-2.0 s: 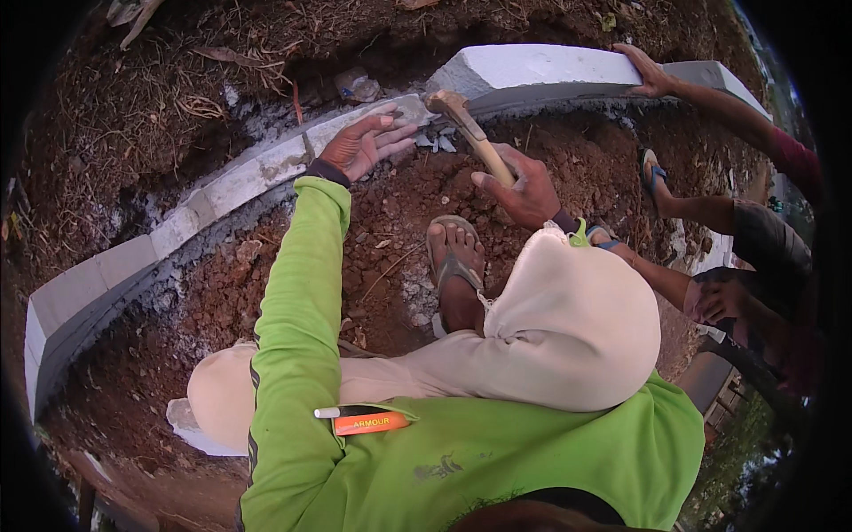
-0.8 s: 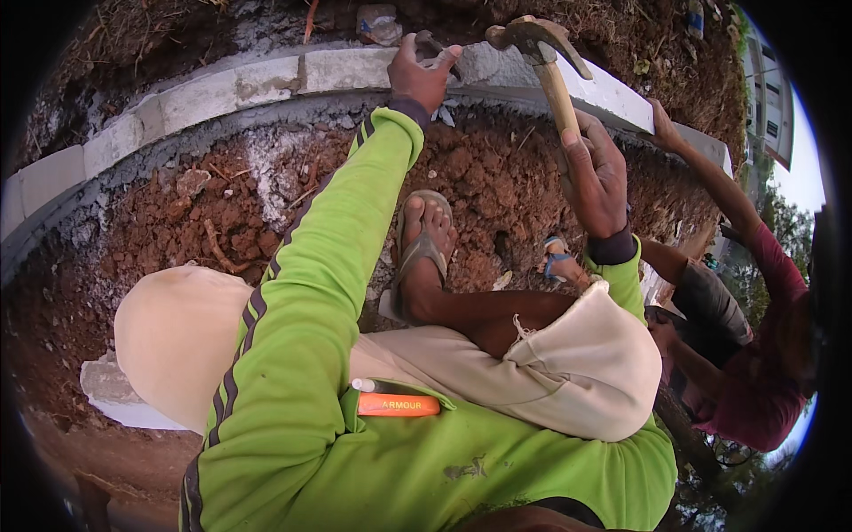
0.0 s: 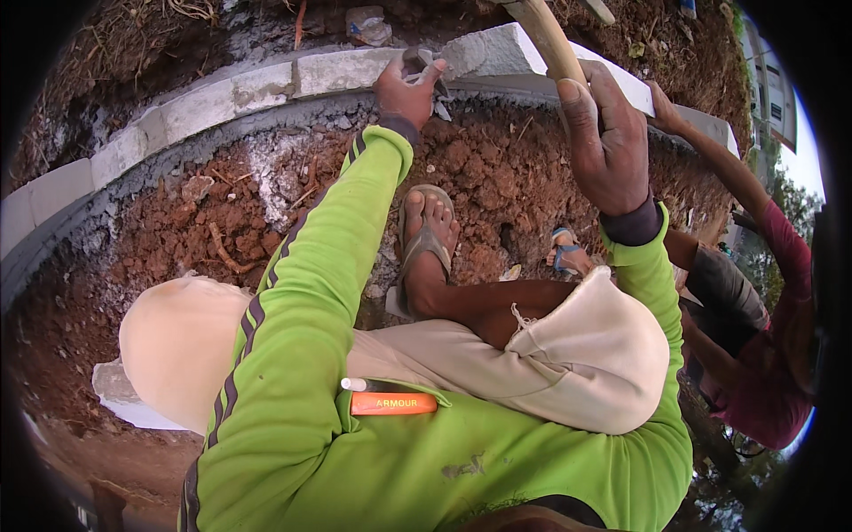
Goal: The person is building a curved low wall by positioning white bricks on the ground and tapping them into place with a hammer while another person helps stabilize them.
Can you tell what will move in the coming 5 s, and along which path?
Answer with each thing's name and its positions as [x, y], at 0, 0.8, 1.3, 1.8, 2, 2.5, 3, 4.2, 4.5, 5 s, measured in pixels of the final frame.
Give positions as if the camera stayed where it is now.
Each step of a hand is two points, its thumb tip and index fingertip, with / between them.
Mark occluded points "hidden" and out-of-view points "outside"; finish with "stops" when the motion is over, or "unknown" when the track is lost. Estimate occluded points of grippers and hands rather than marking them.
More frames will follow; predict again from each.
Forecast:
claw hammer with wooden handle: [546, 33] [545, 44] outside [342, 30] hidden hidden hidden [341, 40] hidden hidden
dark metal chisel: [430, 64] [415, 54] [405, 61] [398, 62] [396, 64] [401, 64] [403, 65] [410, 62] [404, 62] [403, 63]
left hand: [441, 62]/[426, 63] [420, 43]/[405, 45] [417, 53]/[399, 62] [422, 54]/[410, 66] [422, 55]/[405, 65] [424, 56]/[406, 65] [425, 58]/[407, 65] [428, 56]/[419, 61] [417, 53]/[405, 61] [425, 58]/[422, 65]
right hand: [563, 86]/[561, 71] [559, 97]/[560, 79] outside [386, 32]/[366, 14] [342, 5]/outside [310, 6]/outside [299, 16]/outside [405, 35]/[386, 26] [258, 15]/outside outside

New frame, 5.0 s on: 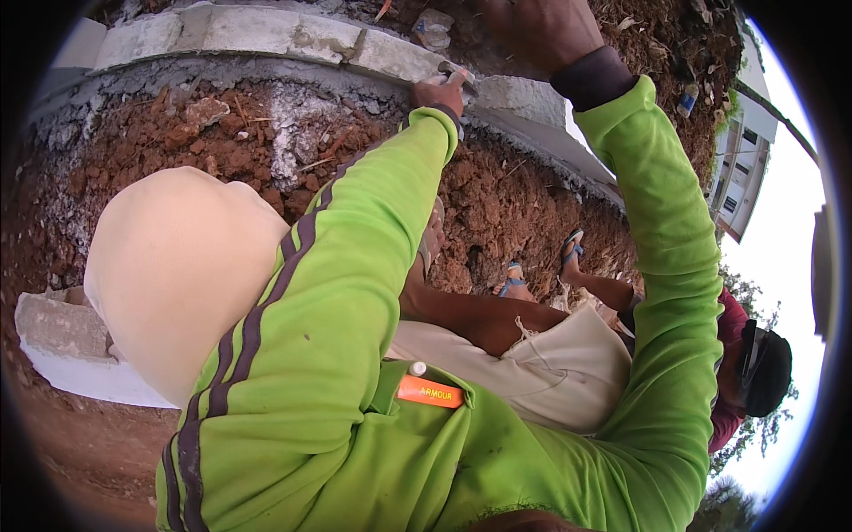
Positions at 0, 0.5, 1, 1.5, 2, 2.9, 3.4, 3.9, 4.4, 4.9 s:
claw hammer with wooden handle: hidden hidden hidden [436, 3] [457, 51] [457, 39] [439, 36] [466, 66] [475, 48] [481, 124]
dark metal chisel: [458, 77] [462, 80] [465, 81] [472, 85] stops
left hand: [464, 79]/[455, 84] [465, 75]/[461, 86] [467, 81]/[451, 82] [477, 84]/[458, 84] [472, 84]/[447, 82] [466, 96]/[457, 86] [463, 113]/[467, 109] [459, 115]/[466, 118] [461, 125]/[466, 125] [391, 54]/[389, 54]
right hand: outside outside [459, 9]/outside [478, 25]/[461, 7] [492, 63]/[477, 43] [496, 52]/[485, 39] [495, 70]/[474, 45] [503, 81]/[474, 55] [523, 68]/[504, 43] [472, 165]/[486, 154]

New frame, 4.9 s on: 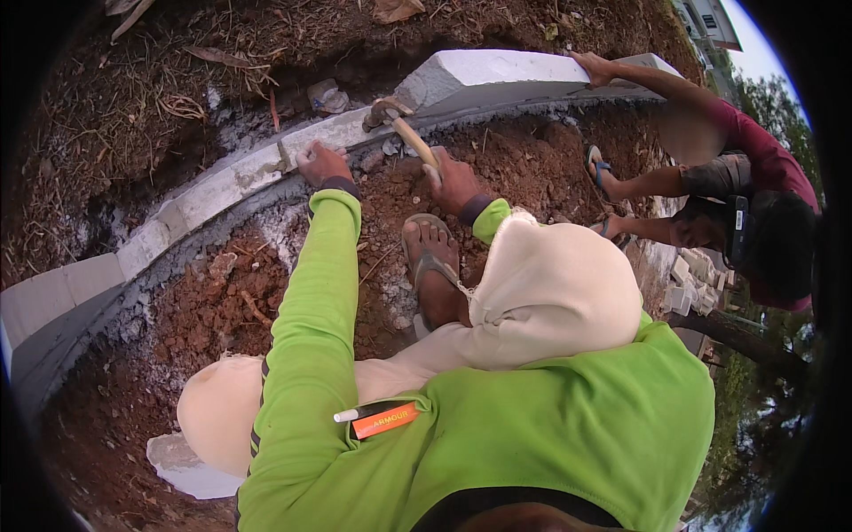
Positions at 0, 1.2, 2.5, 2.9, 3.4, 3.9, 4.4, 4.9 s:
claw hammer with wooden handle: [411, 137] [412, 137] [503, 200] [531, 206] [534, 195] [513, 205] [512, 177] [509, 207]
dark metal chisel: [377, 122] [377, 122] [374, 137] [501, 126] [499, 119] [497, 121] stops
left hand: [313, 142]/[314, 142] [351, 136]/[350, 115] [338, 171]/[336, 175] [469, 137]/[472, 141] [470, 133]/[470, 136] [482, 129]/[480, 135] stops
right hand: [431, 172]/[435, 155] [429, 171]/[435, 160] [499, 226]/[498, 225] [526, 218]/[525, 214] [535, 209]/[537, 207] [525, 207]/[532, 192] [521, 190]/[528, 177] [522, 206]/[523, 188]

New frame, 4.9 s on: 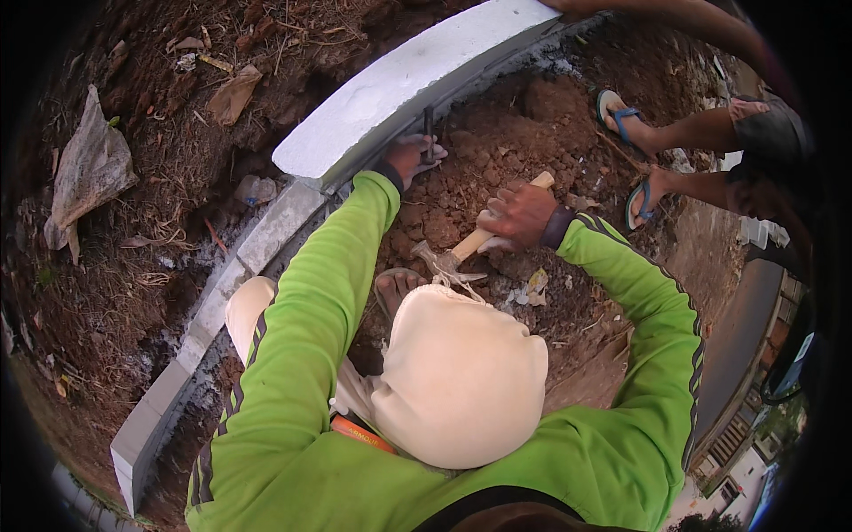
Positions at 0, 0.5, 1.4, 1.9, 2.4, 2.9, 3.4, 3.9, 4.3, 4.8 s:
claw hammer with wooden handle: [473, 241] [481, 173] [468, 243] [476, 181] [458, 248] [475, 179] [452, 250] [472, 183] [459, 213] [468, 210]
right hand: [489, 236]/[490, 208] [493, 196]/[503, 175] [481, 231]/[484, 206] [488, 195]/[503, 178] [475, 241]/[478, 213] [489, 190]/[500, 169] [474, 239]/[474, 212] [485, 193]/[495, 172] [476, 223]/[489, 198] [479, 223]/[499, 211]

